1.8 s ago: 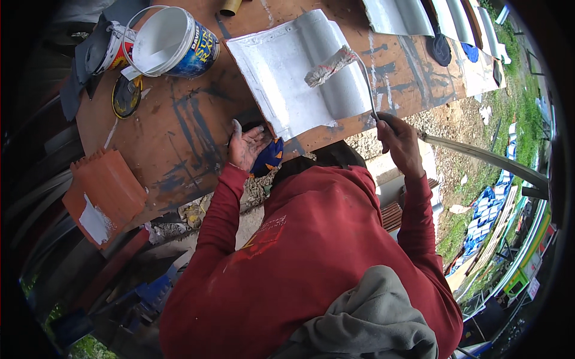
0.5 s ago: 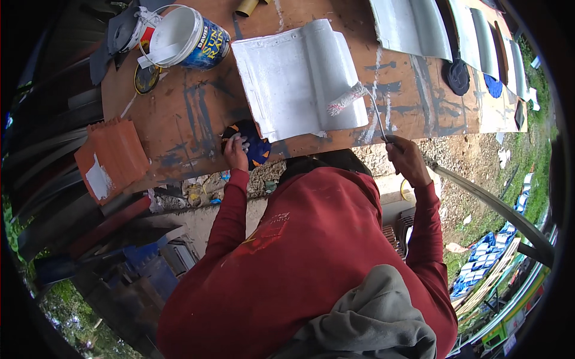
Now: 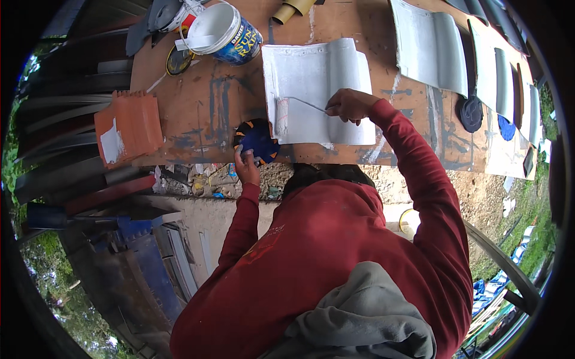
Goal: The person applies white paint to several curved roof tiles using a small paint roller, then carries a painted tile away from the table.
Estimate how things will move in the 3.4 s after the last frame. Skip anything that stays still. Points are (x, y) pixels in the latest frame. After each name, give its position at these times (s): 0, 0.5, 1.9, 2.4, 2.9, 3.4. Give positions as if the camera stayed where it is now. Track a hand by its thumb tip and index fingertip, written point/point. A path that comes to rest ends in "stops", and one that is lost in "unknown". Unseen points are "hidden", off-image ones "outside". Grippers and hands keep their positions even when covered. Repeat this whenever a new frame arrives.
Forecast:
small paint roller: (304, 102) (289, 32) (261, 24) stops
left hand: (249, 149)/(245, 144) (240, 156)/(234, 154) (240, 110)/(258, 113) (256, 136)/(275, 141) (262, 136)/(278, 140) (239, 131)/(262, 131)
right hand: (334, 111)/(339, 115) (318, 31)/(321, 35) (371, 27)/(367, 19) (347, 32)/(355, 45) (344, 28)/(357, 45) (332, 24)/(340, 15)

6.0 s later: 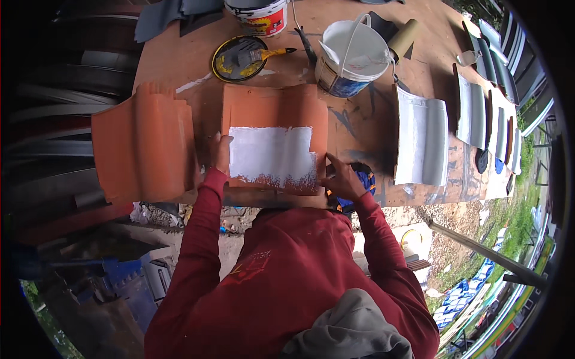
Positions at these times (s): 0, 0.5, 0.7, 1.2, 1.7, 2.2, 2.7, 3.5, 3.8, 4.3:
small paint roller: (393, 65) (390, 68) (387, 66) (462, 20) (399, 13) (361, 44) (385, 24) (298, 130) (279, 135) (296, 129)
left hand: (231, 138)/(231, 138) (294, 120)/(292, 103) (332, 112)/(328, 89) (370, 112)/(349, 65) (350, 150)/(358, 122) (253, 174)/(249, 158) (222, 169)/(222, 164) (223, 180)/(222, 176) (231, 184)/(230, 181) (236, 187)/(232, 183)
right hand: (325, 180)/(331, 155) (394, 84)/(393, 78) (397, 77)/(396, 75) (465, 79)/(463, 64) (454, 36)/(450, 29) (384, 28)/(377, 25) (439, 48)/(436, 36) (352, 140)/(351, 130) (327, 125)/(325, 120) (344, 113)/(348, 112)

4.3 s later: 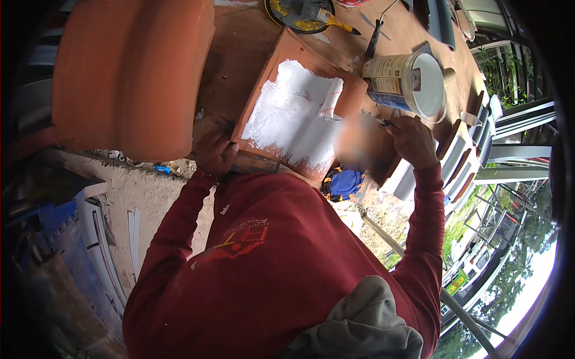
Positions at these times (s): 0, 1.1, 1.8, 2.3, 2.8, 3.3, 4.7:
small paint roller: (340, 117) (352, 71) (334, 57) (368, 86) (349, 109) (346, 110) (296, 78)
right hand: (387, 127)/(390, 127) (362, 109)/(355, 122) (346, 92)/(339, 108) (378, 125)/(373, 136) (385, 126)/(389, 124) (382, 123)/(385, 121) (332, 112)/(332, 105)

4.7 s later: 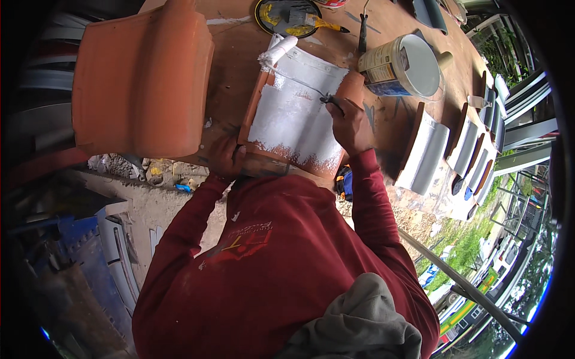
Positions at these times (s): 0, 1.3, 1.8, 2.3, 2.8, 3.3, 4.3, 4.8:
small paint roller: (292, 79) (301, 75) (294, 78) (326, 106) (345, 98) (322, 142) (293, 113) (299, 111)
right hand: (331, 107)/(331, 101) (350, 80)/(347, 74) (341, 87)/(340, 83) (367, 114)/(370, 113) (372, 134)/(371, 128) (360, 171)/(359, 163) (339, 113)/(336, 109) (341, 113)/(338, 107)

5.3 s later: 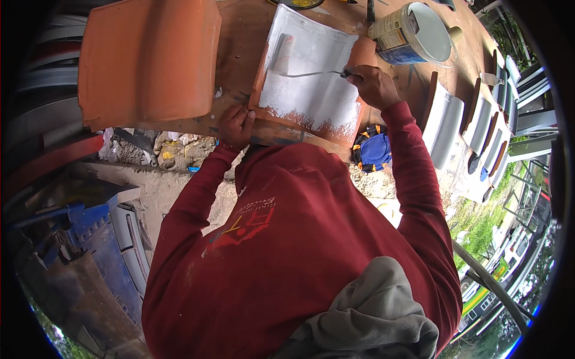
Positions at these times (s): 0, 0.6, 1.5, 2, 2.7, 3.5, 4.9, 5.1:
small paint roller: (307, 74) (301, 76) (294, 103) (297, 111) (289, 115) (291, 126) (290, 145) (282, 148)
right hand: (354, 79)/(350, 73) (347, 87)/(344, 80) (340, 106)/(336, 99) (343, 118)/(338, 111) (335, 123)/(330, 115) (329, 138)/(328, 131) (335, 155)/(333, 146) (327, 159)/(326, 152)

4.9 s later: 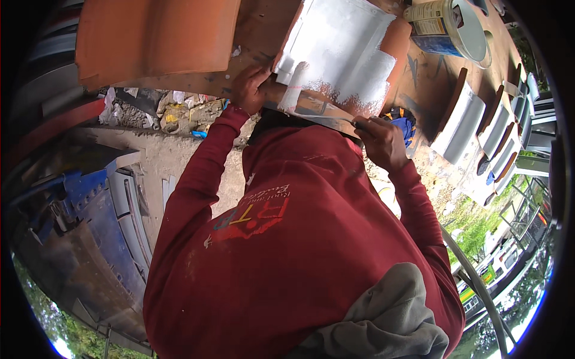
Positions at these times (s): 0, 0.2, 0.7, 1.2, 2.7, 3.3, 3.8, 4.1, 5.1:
small paint roller: (313, 116) (302, 118) (311, 116) (305, 123) (370, 135) (406, 70) (406, 49) (394, 68) (353, 146)
left hand: (261, 82)/(268, 69) (264, 80)/(269, 70) (268, 80)/(270, 70) (269, 79)/(271, 69) (267, 80)/(269, 71) (265, 85)/(266, 74) (264, 83)/(266, 76) (265, 83)/(268, 77) (254, 68)/(260, 55)
right hand: (360, 133)/(359, 124) (350, 136)/(349, 128) (360, 127)/(358, 119) (356, 130)/(353, 126) (414, 151)/(413, 143) (388, 100)/(379, 97) (382, 63)/(374, 64) (369, 86)/(360, 87) (328, 178)/(321, 175)

